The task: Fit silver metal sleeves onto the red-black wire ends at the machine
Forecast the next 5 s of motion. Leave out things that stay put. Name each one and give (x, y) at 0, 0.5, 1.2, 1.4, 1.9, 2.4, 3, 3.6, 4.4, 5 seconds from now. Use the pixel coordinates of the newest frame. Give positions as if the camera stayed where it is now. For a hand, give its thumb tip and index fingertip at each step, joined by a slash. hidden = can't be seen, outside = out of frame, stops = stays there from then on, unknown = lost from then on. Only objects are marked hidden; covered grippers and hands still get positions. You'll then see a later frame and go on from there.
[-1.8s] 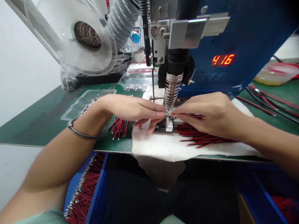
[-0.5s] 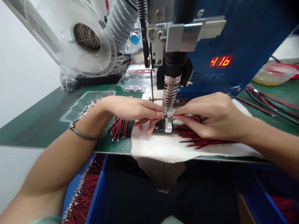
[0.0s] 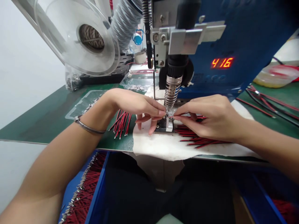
right hand: (178, 117)/(176, 119) (178, 115)/(175, 120) (172, 114)/(174, 119) stops

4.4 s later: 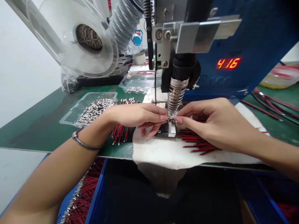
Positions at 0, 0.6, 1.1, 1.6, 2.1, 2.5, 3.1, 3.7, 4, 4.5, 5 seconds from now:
left hand: (170, 120)/(155, 133) (169, 120)/(155, 133) (170, 123)/(154, 131) (170, 120)/(155, 130) (170, 120)/(156, 133) (171, 121)/(157, 130) (170, 123)/(154, 130) (173, 123)/(157, 134) (172, 123)/(158, 134) (172, 123)/(157, 133) (174, 125)/(154, 132)

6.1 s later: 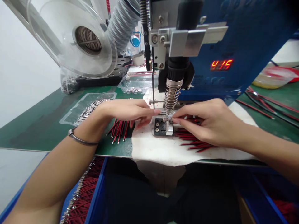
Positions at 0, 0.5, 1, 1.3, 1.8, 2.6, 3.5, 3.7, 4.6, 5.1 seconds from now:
left hand: (162, 118)/(141, 129) (157, 106)/(144, 109) (160, 105)/(143, 108) (159, 105)/(143, 109) (160, 107)/(143, 108) stops

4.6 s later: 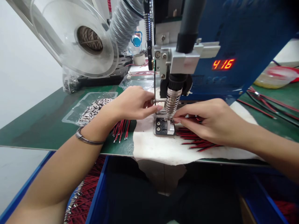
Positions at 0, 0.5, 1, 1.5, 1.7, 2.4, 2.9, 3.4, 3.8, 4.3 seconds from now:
red-black wire: (174, 120) (174, 120) (173, 120) (173, 120) (173, 119) (179, 122) (179, 123) stops
silver metal sleeve: (167, 119) (167, 119) (167, 119) (167, 119) (167, 119) (169, 123) (170, 125) (170, 125) stops
right hand: (178, 119)/(171, 122) (178, 119)/(172, 123) (178, 120)/(172, 122) (178, 120)/(172, 123) (179, 119)/(173, 122) (182, 122)/(177, 128) (184, 123)/(180, 130) stops

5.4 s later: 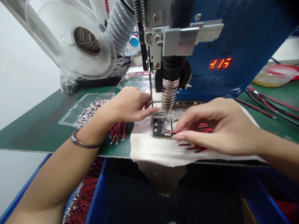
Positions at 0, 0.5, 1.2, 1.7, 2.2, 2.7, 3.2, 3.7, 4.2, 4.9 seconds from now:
right hand: (173, 135)/(178, 138) (172, 137)/(180, 143) (172, 137)/(178, 140) (171, 146)/(180, 144) (173, 145)/(177, 146) (171, 145)/(178, 147) (170, 144)/(179, 149) (170, 146)/(179, 148) (171, 149)/(179, 149) (171, 148)/(182, 152)

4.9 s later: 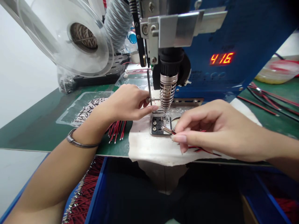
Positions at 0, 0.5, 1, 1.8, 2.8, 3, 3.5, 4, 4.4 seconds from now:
red-black wire: (175, 133) (176, 134) (176, 136) (177, 138) (189, 189) (148, 162) (116, 122) hidden hidden
silver metal sleeve: (166, 129) (166, 131) (166, 133) (168, 134) (181, 145) (141, 118) (120, 101) hidden hidden
left hand: (157, 108)/(140, 108) (157, 108)/(140, 108) (157, 108)/(139, 108) (156, 106)/(138, 109) (180, 186)/(192, 192) (145, 164)/(151, 171) (113, 115)/(103, 124) (99, 105)/(92, 109) (103, 105)/(100, 107)
right hand: (168, 147)/(181, 151) (169, 149)/(180, 151) (171, 152)/(181, 152) (171, 150)/(182, 152) (182, 183)/(192, 180) (176, 162)/(212, 164) (193, 121)/(195, 125) (196, 116)/(194, 119) (196, 119)/(196, 121)

